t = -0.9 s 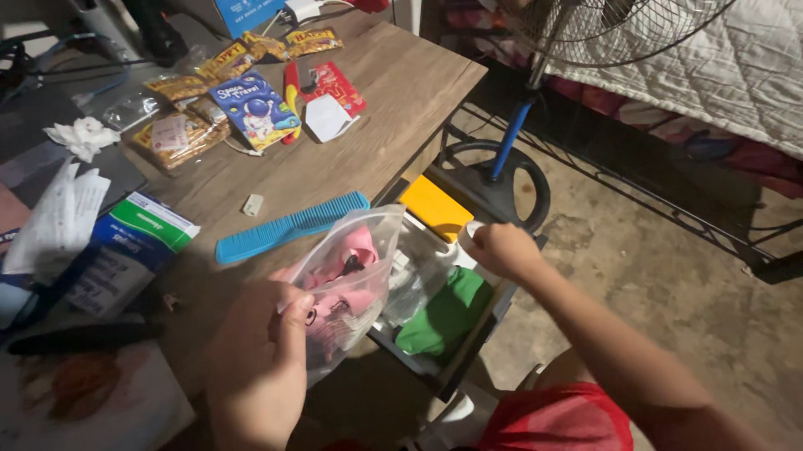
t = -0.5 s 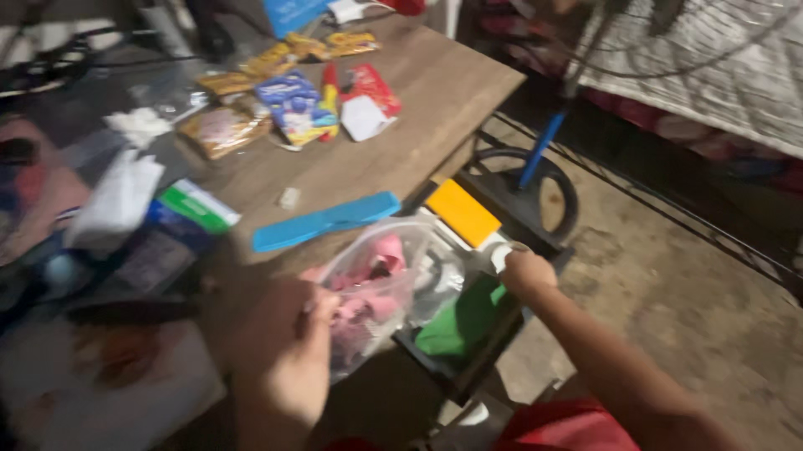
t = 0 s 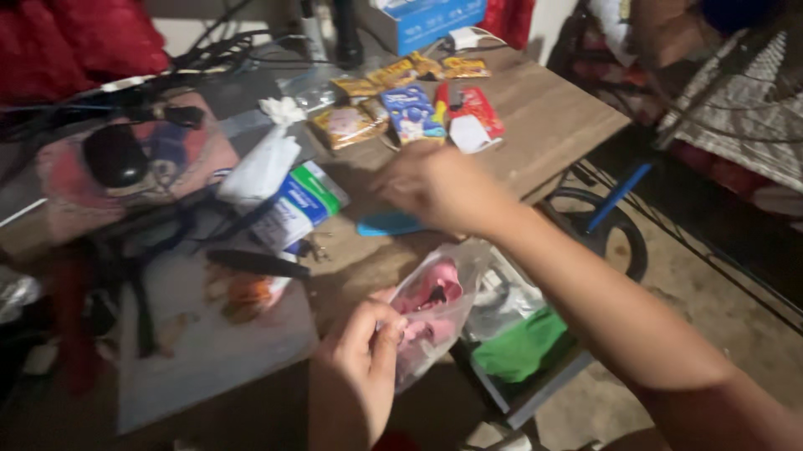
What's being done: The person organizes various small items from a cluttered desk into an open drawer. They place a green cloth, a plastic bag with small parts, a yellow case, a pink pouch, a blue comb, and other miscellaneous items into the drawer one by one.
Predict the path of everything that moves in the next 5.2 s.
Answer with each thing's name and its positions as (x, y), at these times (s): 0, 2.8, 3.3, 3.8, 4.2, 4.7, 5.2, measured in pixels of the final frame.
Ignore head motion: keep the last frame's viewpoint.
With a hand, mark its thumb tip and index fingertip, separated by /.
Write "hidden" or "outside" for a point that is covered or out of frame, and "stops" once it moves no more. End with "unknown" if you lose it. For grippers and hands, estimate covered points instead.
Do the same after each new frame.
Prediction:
clear zip bag with pink contents: (433, 307) (554, 306) (534, 315) (524, 328) (521, 319) (503, 309) (527, 316)
dark blue lanyard: hidden (599, 156) (577, 263) (549, 278) (530, 289) (510, 300) (512, 308)
left hand: (394, 319)/(390, 321) (528, 297)/(523, 291) (516, 302)/(513, 295) (506, 315)/(503, 309) (490, 311)/(488, 308) (473, 301)/(468, 298) (486, 320)/(479, 317)
right hand: (396, 200)/(386, 184) (671, 43)/(662, 47) (578, 245)/(568, 210) (522, 324)/(511, 324) (498, 337)/(487, 330) (555, 329)/(535, 316) (501, 344)/(487, 338)

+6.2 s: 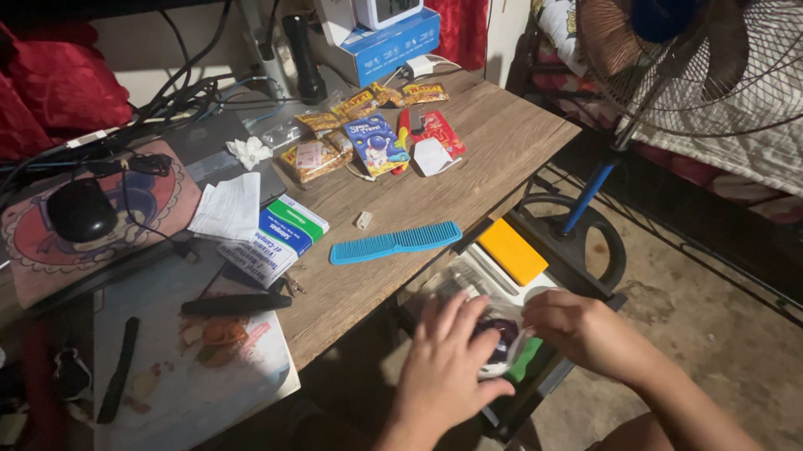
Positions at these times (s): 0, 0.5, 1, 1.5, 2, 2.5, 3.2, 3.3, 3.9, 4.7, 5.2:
clear zip bag with pink contents: (492, 332) (500, 353) (536, 373) (505, 360) (523, 355) (522, 356) (530, 360) (525, 362) (514, 379) (516, 365) (511, 361)
dark blue lanyard: (499, 336) (500, 342) (505, 350) (510, 358) (532, 353) (533, 343) (540, 344) (542, 342) hidden hidden hidden
left hand: (507, 381)/(483, 341) (482, 366)/(462, 360) (540, 381)/(528, 349) (483, 376)/(469, 338) (480, 372)/(470, 353) (475, 358)/(470, 351) (483, 362)/(480, 355) (486, 360)/(483, 353) (504, 368)/(496, 361) (506, 359)/(499, 357) (504, 346)/(499, 345)
right hand: (538, 335)/(529, 326) (551, 353)/(541, 338) (542, 368)/(546, 351) (568, 334)/(566, 322) (589, 329)/(585, 319) (596, 322)/(593, 311) (591, 334)/(588, 315) (565, 351)/(562, 319) (520, 372)/(515, 358) (527, 357)/(521, 342) (521, 345)/(515, 332)

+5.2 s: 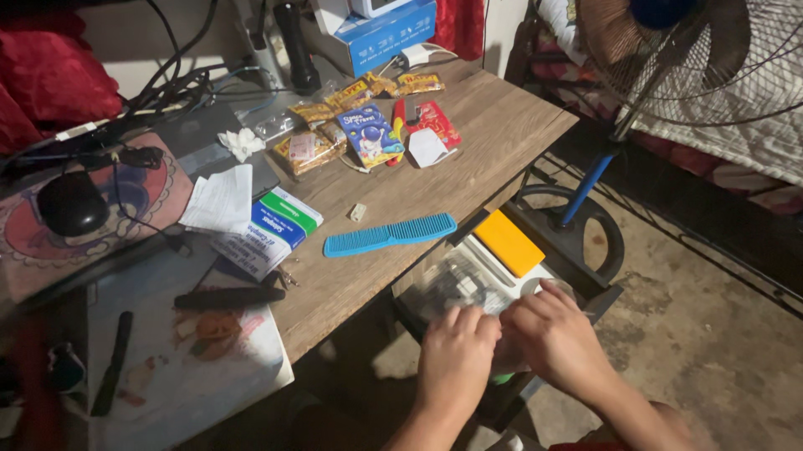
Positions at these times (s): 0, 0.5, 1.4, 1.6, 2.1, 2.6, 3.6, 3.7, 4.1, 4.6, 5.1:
clear zip bag with pink contents: (504, 351) (495, 323) (501, 333) (503, 326) (502, 322) (499, 309) (478, 282) (478, 282) (470, 275) (463, 291) (455, 291)
left hand: (498, 336)/(492, 335) (480, 304)/(474, 304) (494, 303)/(491, 303) (494, 306)/(490, 304) (503, 302)/(495, 295) (475, 288)/(469, 283) (489, 315)/(474, 283) (487, 316)/(471, 280) (483, 319)/(472, 268) (478, 336)/(465, 278) (467, 320)/(464, 271)
right hand: (514, 335)/(509, 322) (517, 307)/(516, 292) (518, 307)/(517, 297) (532, 299)/(532, 289) (518, 298)/(522, 291) (563, 292)/(565, 260) (491, 295)/(472, 293) (487, 303)/(475, 315) (479, 295)/(482, 261) (471, 266)/(475, 258) (458, 253)/(455, 250)

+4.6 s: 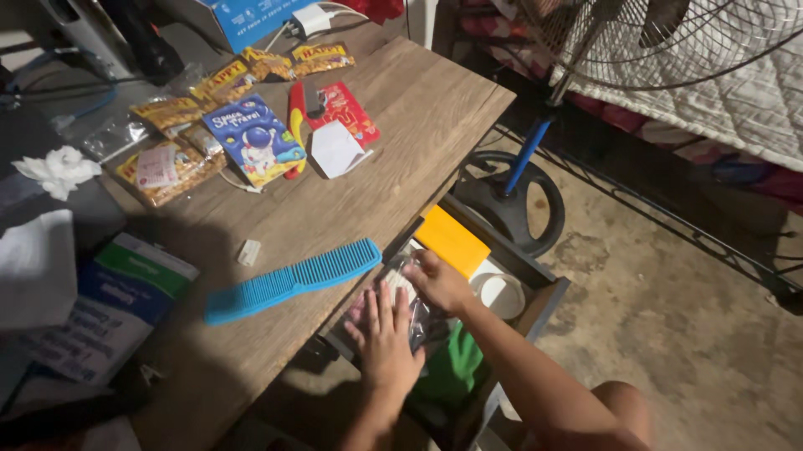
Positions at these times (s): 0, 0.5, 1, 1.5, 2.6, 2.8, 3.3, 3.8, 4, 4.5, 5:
clear zip bag with pink contents: (404, 301) (395, 300) (394, 300) (395, 300) (427, 308) (427, 301) (418, 304) (423, 305) (422, 303) (420, 298) (420, 296)
red packet in clear wrap: (348, 113) (348, 113) (348, 113) (348, 113) (333, 113) (368, 80) (497, 141) (464, 219) (456, 221) (448, 208) (443, 211)
left hand: (424, 352)/(404, 289) (411, 336)/(402, 282) (424, 338)/(397, 286) (431, 363)/(395, 315) (449, 322)/(410, 271) (450, 315)/(403, 261) (445, 305)/(403, 264) (441, 303)/(394, 252) stops
right hand: (410, 269)/(415, 256) (395, 252)/(392, 248) (391, 256)/(390, 253) (463, 184)/(463, 177) (336, 104)/(356, 89) (381, 82)/(396, 72) (520, 164)/(523, 155) (490, 240)/(495, 238) (480, 233)/(482, 232) (464, 228)/(464, 224) (464, 230)/(457, 225)

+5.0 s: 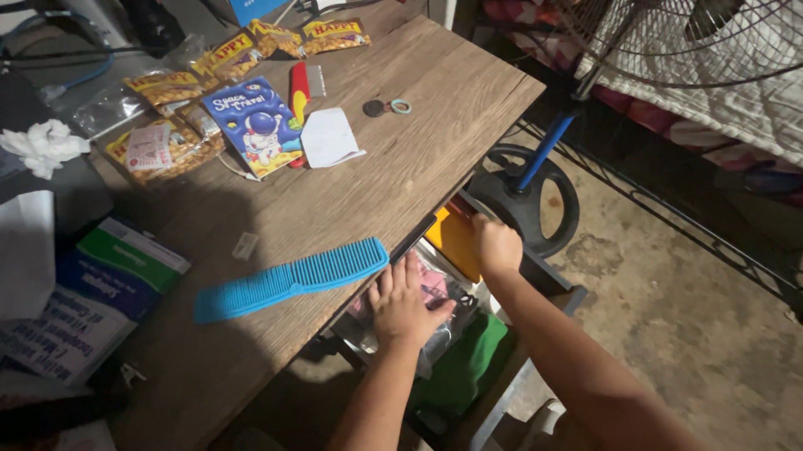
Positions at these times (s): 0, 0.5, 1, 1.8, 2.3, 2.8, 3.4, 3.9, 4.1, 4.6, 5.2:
clear zip bag with pink contents: (434, 296) (432, 294) (426, 302) (399, 293) (413, 295) (409, 293) (405, 294) (406, 299) (410, 296) (414, 303) (405, 306)
red packet in clear wrap: (463, 208) (465, 206) (479, 218) stops
left hand: (453, 306)/(407, 250) (452, 305)/(408, 249) (444, 302)/(405, 254) (419, 326)/(417, 294) (418, 338)/(421, 295) (443, 328)/(449, 297) (426, 351)/(422, 332) (417, 353)/(412, 341) (419, 313)/(391, 304) (377, 277)/(380, 287) (371, 268)/(362, 271)
right hand: (483, 228)/(477, 223) (479, 220)/(479, 219) (434, 254)/(433, 242) (414, 259)/(415, 241) (461, 310)/(469, 276) (453, 331)/(452, 282) (456, 326)/(439, 276) (455, 316)/(441, 274) (454, 305)/(438, 258) (459, 329)/(420, 293) (408, 300)/(408, 256)

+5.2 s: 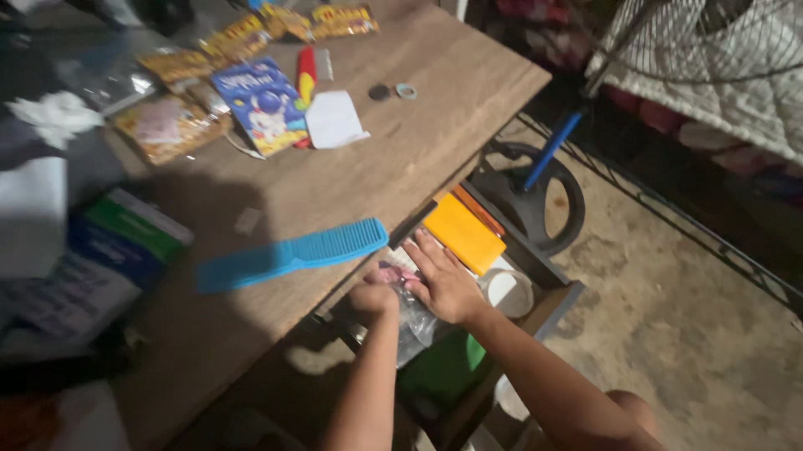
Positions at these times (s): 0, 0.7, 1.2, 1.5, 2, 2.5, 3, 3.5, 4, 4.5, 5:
clear zip bag with pink contents: (404, 294) (405, 279) (424, 285) stops
long black handle-shaped tool: (60, 370) (60, 370) (60, 370) (118, 333) (123, 323) (55, 317) outside (109, 358) (68, 358) (155, 344) (373, 314)
blue lighter: hidden hidden hidden outside outside outside outside (56, 336) (86, 306) (209, 353) (451, 366)
small orange bundled item: (27, 423) (27, 423) (27, 423) (27, 423) (27, 423) (27, 423) (27, 423) (33, 395) (49, 402) (171, 365) (409, 337)
left hand: (372, 257)/(363, 260) (408, 342)/(397, 321) (109, 390)/(101, 371) (45, 407)/outside (69, 385)/outside (6, 378)/outside outside (87, 425)/(10, 395) (69, 425)/(17, 388) (180, 392)/(152, 371) (419, 363)/(396, 331)
right hand: (408, 287)/(409, 245) (408, 307)/(396, 284) (192, 366)/(159, 356) (112, 381)/(82, 354) (122, 302)/(122, 285) (94, 345)/(94, 311) (128, 300)/(128, 275) (175, 241)/(173, 234) (184, 244)/(175, 228) (278, 290)/(274, 263) (431, 338)/(426, 340)

